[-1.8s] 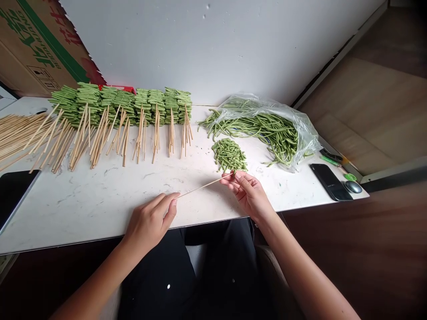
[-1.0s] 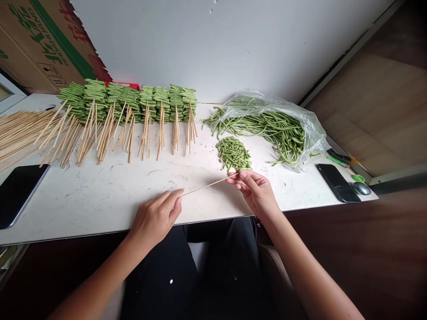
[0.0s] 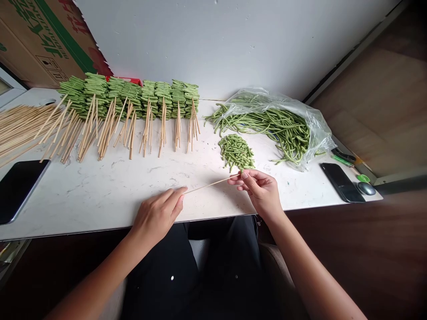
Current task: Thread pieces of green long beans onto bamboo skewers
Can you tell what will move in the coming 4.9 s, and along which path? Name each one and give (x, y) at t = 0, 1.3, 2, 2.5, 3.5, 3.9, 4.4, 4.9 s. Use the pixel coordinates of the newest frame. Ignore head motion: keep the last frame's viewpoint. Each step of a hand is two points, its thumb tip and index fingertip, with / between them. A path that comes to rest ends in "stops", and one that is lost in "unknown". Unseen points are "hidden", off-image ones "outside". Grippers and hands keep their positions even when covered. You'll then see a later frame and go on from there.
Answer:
bamboo skewer: (209, 185) (206, 188) (208, 189) (207, 191) (220, 192) (228, 187) (239, 191) (209, 199)
short green bean piece: (241, 173) (241, 178) (246, 177) (241, 182) (234, 185) (235, 183) (228, 192) (233, 183)
left hand: (181, 198)/(187, 189) (162, 200)/(178, 200) (175, 197)/(181, 196) (164, 199)/(180, 198) (162, 203)/(181, 205) (174, 203)/(184, 201) (177, 209)/(189, 214) (187, 211)/(191, 213)
right hand: (243, 174)/(238, 175) (240, 180)/(239, 181) (245, 178)/(243, 180) (240, 184)/(240, 184) (233, 189)/(233, 189) (236, 184)/(233, 187) (228, 194)/(228, 196) (234, 184)/(231, 187)

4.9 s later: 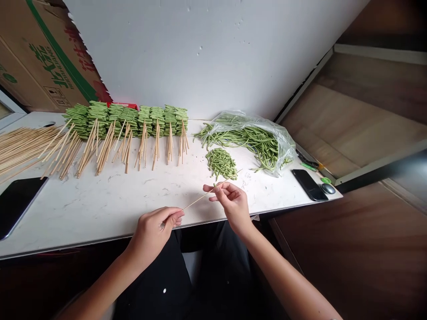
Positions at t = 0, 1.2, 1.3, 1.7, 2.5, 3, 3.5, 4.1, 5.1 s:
bamboo skewer: (197, 201) (184, 181) (184, 180) (185, 182) (186, 186) (164, 182) stops
short green bean piece: (216, 186) (191, 177) (191, 178) (192, 179) (194, 181) (173, 179) stops
whole green long bean: hidden hidden hidden (262, 128) (301, 77) (351, 31) (369, 22) (336, 68) (342, 54)
left hand: (179, 213)/(182, 215) (159, 196)/(161, 199) (159, 196)/(161, 200) (159, 195)/(161, 199) (157, 198)/(159, 199) (136, 191)/(138, 193) (136, 190)/(139, 194) (140, 192)/(143, 196) (139, 191)/(142, 195)
right hand: (215, 186)/(215, 190) (255, 142)/(253, 144) (255, 142)/(253, 144) (259, 134)/(261, 130) (301, 80)/(301, 81) (349, 28)/(350, 31) (359, 11)/(352, 26) (341, 60)/(343, 54) (358, 60)/(357, 50)

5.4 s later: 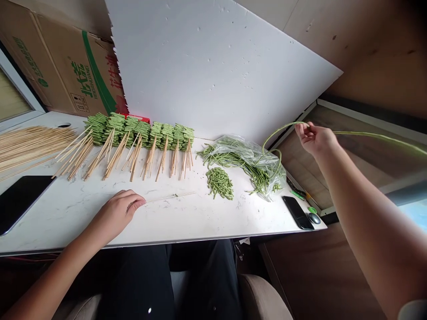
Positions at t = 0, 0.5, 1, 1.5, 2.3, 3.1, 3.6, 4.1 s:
bamboo skewer: (168, 196) (154, 199) (128, 187) (130, 183) stops
short green bean piece: (176, 195) (162, 199) (139, 184) stops
whole green long bean: (317, 129) (312, 115) (316, 137) (205, 210) (170, 200) (120, 217) (95, 225) (102, 217)
left hand: (142, 201)/(143, 205) (127, 198)/(127, 201) (104, 190)/(107, 194) (192, 223)/(201, 212) (104, 197)/(125, 193) (188, 232)/(194, 232) (193, 234)/(197, 233) (191, 231)/(192, 240)
right hand: (323, 126)/(320, 120) (318, 105)/(315, 118) (324, 118)/(308, 136) (210, 214)/(198, 214) (212, 199)/(209, 199) (193, 232)/(192, 221) (200, 230)/(191, 232) (199, 227)/(192, 234)

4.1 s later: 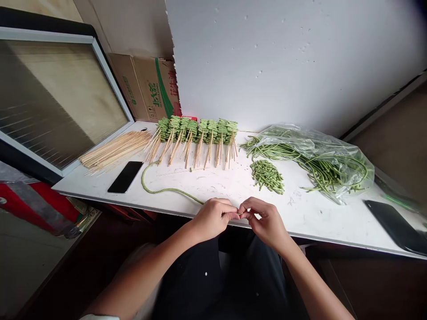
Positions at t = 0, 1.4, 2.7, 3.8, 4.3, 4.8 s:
whole green long bean: (172, 189) (170, 197) (173, 185) (178, 179) (180, 182) (181, 186)
left hand: (238, 213)/(239, 222) (241, 207)/(230, 220) (228, 197)/(234, 205) (235, 198)/(241, 195) (237, 202)/(244, 198) (243, 205)/(250, 204)
right hand: (246, 211)/(239, 215) (243, 201)/(238, 206) (238, 205)/(237, 208) (244, 196)/(242, 210) (247, 198)/(249, 212) (254, 199)/(256, 216)

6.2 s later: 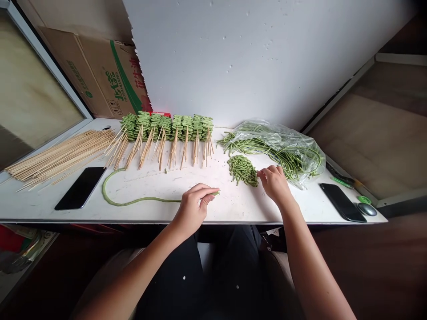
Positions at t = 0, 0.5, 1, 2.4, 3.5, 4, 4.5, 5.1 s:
whole green long bean: (143, 199) (145, 199) (141, 199) (140, 209) (128, 218) (129, 222) (132, 231) (132, 232)
left hand: (214, 194)/(222, 191) (218, 199)/(217, 185) (214, 199)/(215, 197) (218, 207)/(216, 211) (202, 216)/(203, 200) (204, 222)/(206, 220) (207, 226)/(206, 231) (210, 233)/(207, 238)
right hand: (260, 173)/(259, 176) (237, 183)/(234, 182) (219, 201)/(215, 196) (216, 201)/(217, 202) (203, 224)/(201, 216) (207, 222)/(199, 220) (208, 221)/(205, 223) (212, 222)/(207, 226)

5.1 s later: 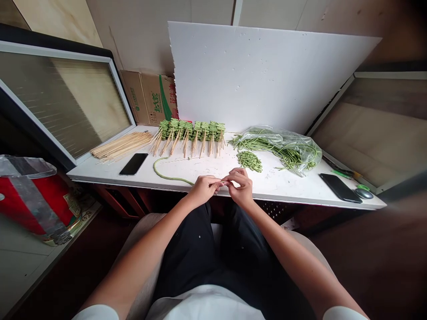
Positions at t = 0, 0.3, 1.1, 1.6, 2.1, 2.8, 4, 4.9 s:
whole green long bean: (175, 179) (175, 178) (169, 180) (177, 169) (180, 168) (184, 167) (183, 169) (181, 173)
left hand: (224, 182)/(222, 191) (224, 180)/(221, 190) (214, 176)/(220, 175) (223, 170)/(222, 163) (219, 170)/(220, 169) (221, 167)/(223, 172) (219, 166)/(221, 172) (219, 170)/(222, 165)
right hand: (225, 179)/(222, 182) (222, 178)/(222, 181) (227, 171)/(229, 174) (224, 168)/(221, 166) (222, 170)/(219, 167) (224, 165)/(223, 170) (237, 157)/(235, 161) (231, 162)/(227, 167)

